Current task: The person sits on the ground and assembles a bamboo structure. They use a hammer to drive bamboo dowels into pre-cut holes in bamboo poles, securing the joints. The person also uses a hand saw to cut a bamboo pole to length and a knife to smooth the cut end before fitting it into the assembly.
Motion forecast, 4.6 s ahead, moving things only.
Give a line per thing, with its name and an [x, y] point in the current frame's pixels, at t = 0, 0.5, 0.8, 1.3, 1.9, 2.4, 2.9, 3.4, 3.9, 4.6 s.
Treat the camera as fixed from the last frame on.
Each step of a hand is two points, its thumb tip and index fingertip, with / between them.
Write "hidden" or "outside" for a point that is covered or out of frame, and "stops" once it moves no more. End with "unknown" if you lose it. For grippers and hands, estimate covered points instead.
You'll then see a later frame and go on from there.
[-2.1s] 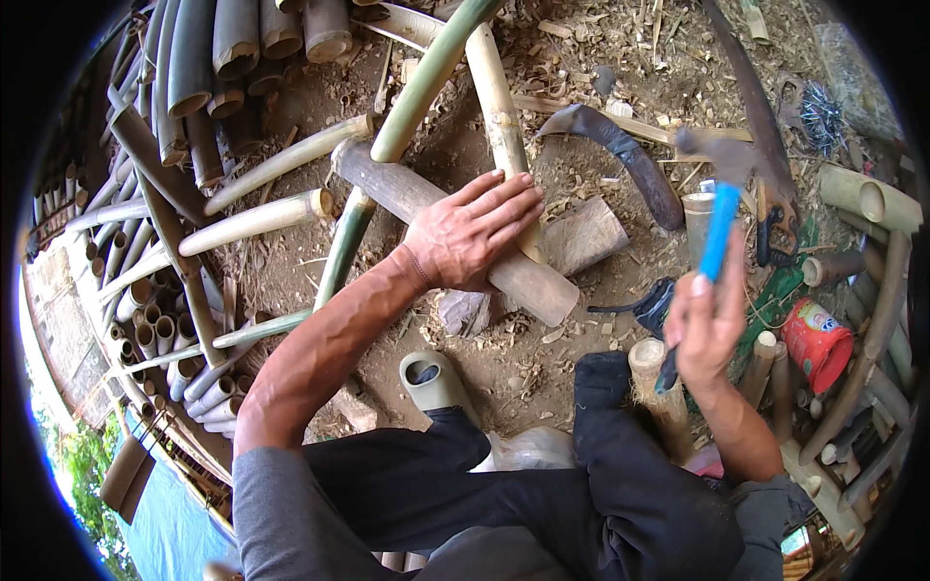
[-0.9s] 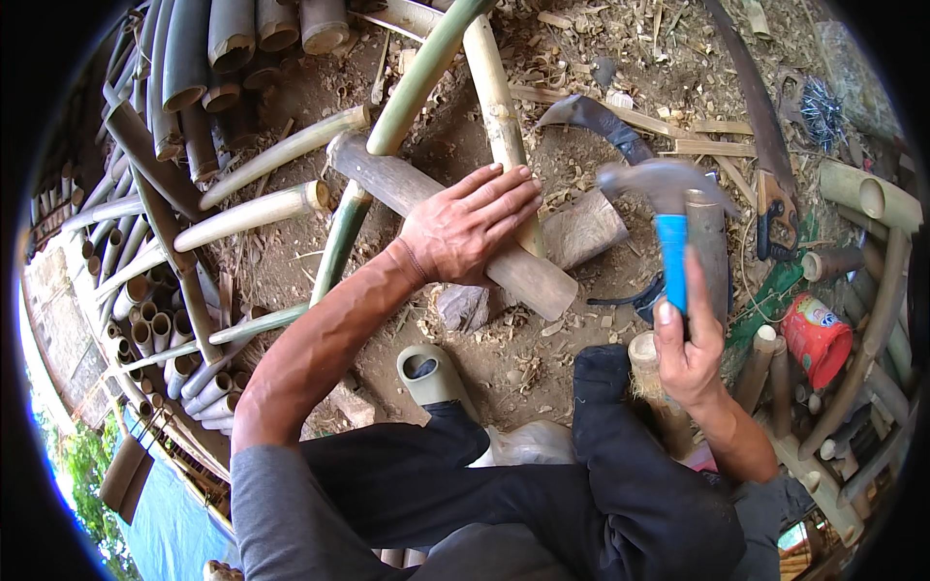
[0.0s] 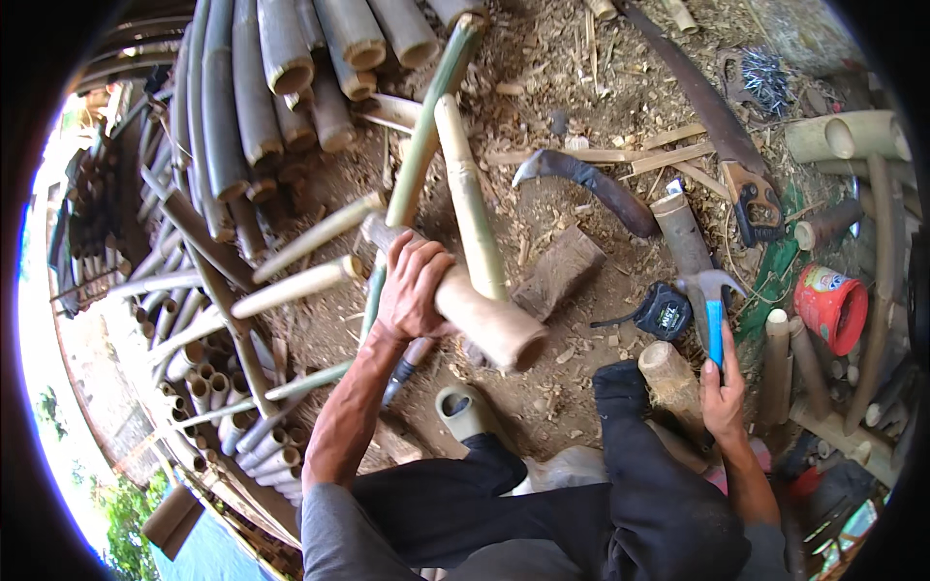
claw hammer with blue handle: [713, 317] [681, 337] [699, 355] [713, 352] [743, 337] [738, 342] [754, 334] [617, 276] [566, 253] [632, 251]
joined bamboo frame: [450, 283] [364, 203] [396, 193] [475, 296] [532, 325] [513, 325] [532, 335] [534, 338] [534, 338] [541, 342]
left hand: [469, 311]/[450, 253] [298, 211]/[303, 199] [379, 172]/[363, 189] [462, 284]/[436, 272] [583, 326]/[574, 307] [585, 311]/[580, 310] [483, 264]/[478, 259] [488, 256]/[481, 250] [488, 261]/[483, 256] [522, 347]/[493, 242]
right hand: [713, 365]/[724, 327] [681, 384]/[691, 347] [692, 396]/[707, 360] [700, 395]/[715, 363] [719, 370]/[737, 359] [729, 377]/[743, 360] [729, 380]/[742, 354] [626, 336]/[625, 298] [585, 308]/[578, 255] [641, 297]/[643, 250]

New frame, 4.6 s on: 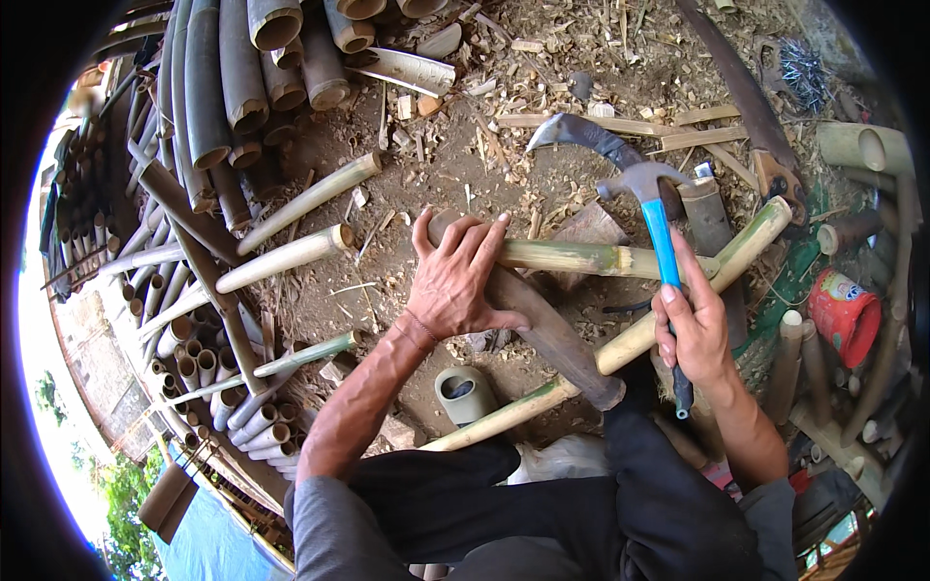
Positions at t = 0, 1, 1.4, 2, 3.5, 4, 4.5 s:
claw hammer with blue handle: [658, 235] [654, 273] [652, 231] [616, 264] [640, 232] [599, 280] [674, 234]
joined bamboo frame: [549, 328] [576, 333] [576, 333] [573, 335] [566, 326] stops
left hand: [529, 334]/[501, 214] [569, 294]/[552, 233] [558, 280]/[552, 235] [557, 279]/[549, 239] [477, 246]/[494, 235] stops
right hand: [667, 288]/[670, 235] [661, 335]/[667, 275] [653, 298]/[655, 239] [640, 311]/[641, 254] [644, 298]/[648, 242] [635, 314]/[638, 258] [645, 306]/[655, 248]

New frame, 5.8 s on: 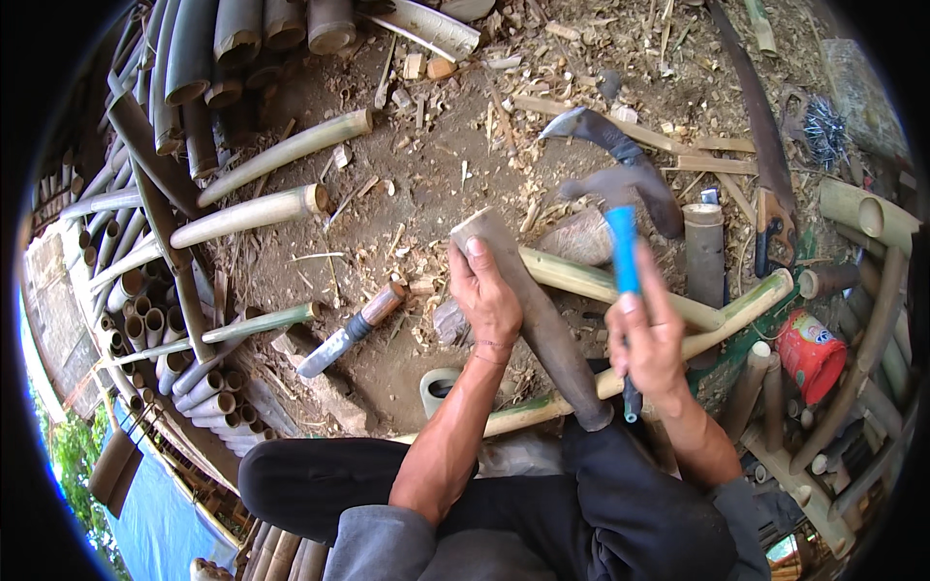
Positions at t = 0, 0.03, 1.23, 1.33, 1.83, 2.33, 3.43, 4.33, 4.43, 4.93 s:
claw hammer with blue handle: [623, 243] [648, 236] [748, 400] [745, 387] [755, 351] [775, 354] [753, 354] [711, 413] stops
joined bamboo frame: [545, 327] [544, 327] [542, 342] [538, 335] [557, 333] [555, 327] [554, 328] [556, 292] [591, 384] [625, 519]
left hand: [470, 238]/[484, 231] [470, 237]/[484, 231] [491, 242]/[437, 218] [496, 237]/[414, 208] [648, 264]/[640, 262] [647, 267]/[644, 264] [649, 266]/[648, 259] [505, 402]/[500, 363] [496, 434]/[498, 389] unknown
right hand: [630, 300]/[637, 248] [645, 293]/[655, 243] [714, 430]/[734, 405] [722, 418]/[745, 392] [753, 396]/[770, 354] [761, 388]/[781, 347] [750, 389]/[765, 354] [767, 361]/[818, 346] [784, 343]/[837, 328] [694, 448]/[719, 409]

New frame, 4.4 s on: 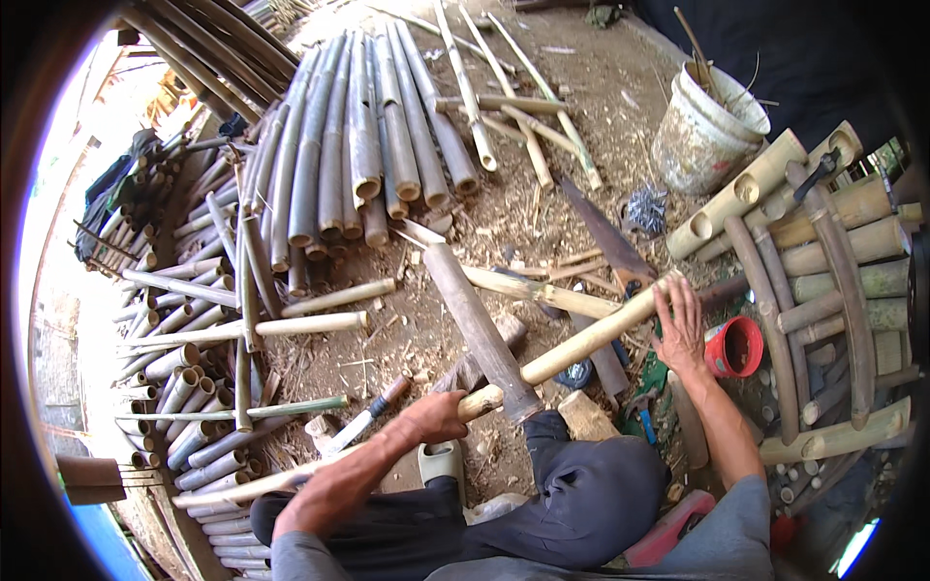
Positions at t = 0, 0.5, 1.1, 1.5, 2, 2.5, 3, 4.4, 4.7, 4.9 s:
joined bamboo frame: [487, 337] [476, 307] [530, 132] [517, 103] [532, 110] stops
long pale bamboo pole: [465, 87] [465, 87] [465, 87] [465, 87] [465, 87] [465, 87] [465, 87] [281, 299] [281, 334] [357, 280]
left hand: [464, 429]/[465, 407] [401, 237]/[412, 213] [295, 402]/[288, 388] [326, 489]/[320, 491] [400, 479]/[395, 476] [391, 446]/[385, 438] [340, 345]/[341, 352] [389, 391]/[391, 387] [381, 430]/[376, 420] [369, 448]/[362, 439]
right hand: [657, 337]/[660, 290] [618, 424]/[623, 391] [594, 230]/[592, 230] [585, 152]/[599, 141] [573, 387]/[567, 365] [612, 426]/[622, 410] [527, 197]/[546, 190] [596, 402]/[606, 382] [614, 405]/[625, 380] [605, 397]/[617, 362]

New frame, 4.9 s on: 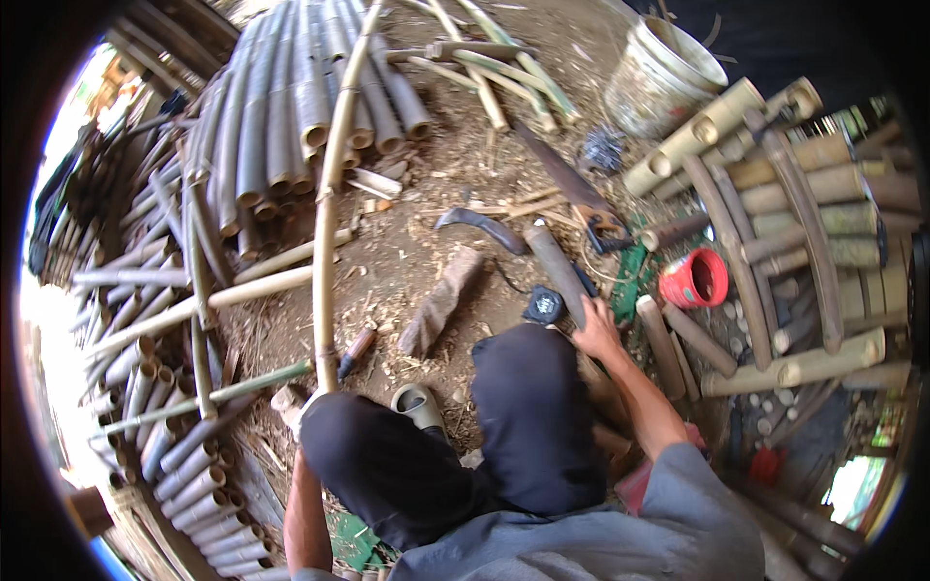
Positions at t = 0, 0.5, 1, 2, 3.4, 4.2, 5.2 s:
long pale bamboo pole: [328, 189] [354, 163] [362, 166] [354, 208] [364, 216] [359, 213] [331, 196]
black tape measure: [545, 305] [543, 308] [434, 299] [354, 251] [355, 245] [356, 252] [498, 322]
left hand: [340, 409]/[331, 401] [341, 416]/[330, 406] [356, 339]/[353, 326] [349, 454]/[354, 454] [336, 304]/[356, 318] [351, 333]/[351, 329] [318, 332]/[330, 344]
right hand: [577, 333]/[585, 298] [538, 324]/[534, 289] [427, 295]/[414, 296] [371, 254]/[343, 245] [373, 255]/[354, 246] [374, 277]/[355, 262] [533, 273]/[539, 248]

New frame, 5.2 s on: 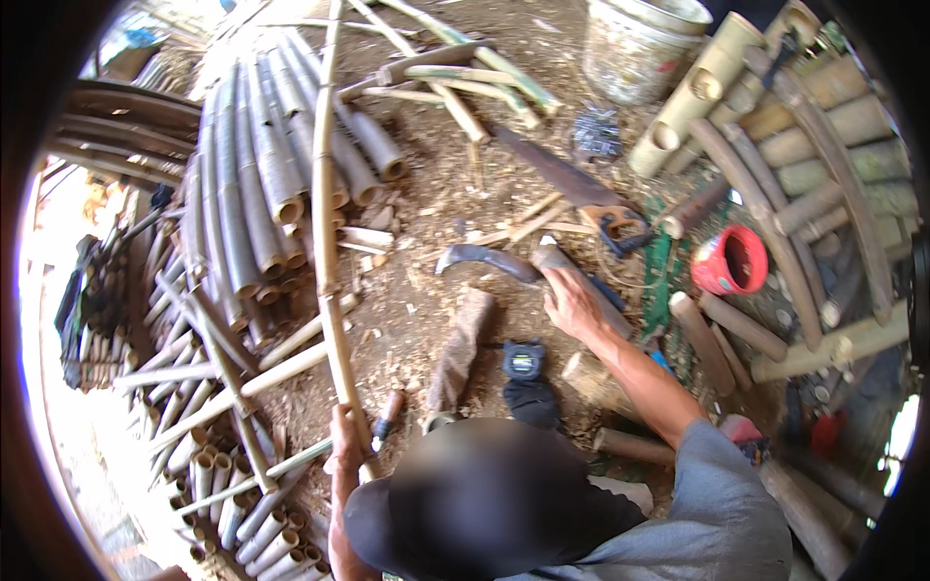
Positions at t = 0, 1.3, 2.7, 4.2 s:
long pale bamboo pole: [325, 261] [330, 280] [326, 241] [353, 277]
hand saw with wooden handle: [570, 182] [570, 182] [593, 194] [369, 350]
curved sickle knife: [490, 257] [458, 363] [471, 252] [471, 252]
left hand: [347, 404]/[363, 412] [362, 415]/[367, 415] [372, 371]/[377, 376] [378, 378]/[379, 381]
right hand: [553, 296]/[553, 267] [456, 365]/[452, 346] [682, 303]/[679, 251] [469, 338]/[428, 318]

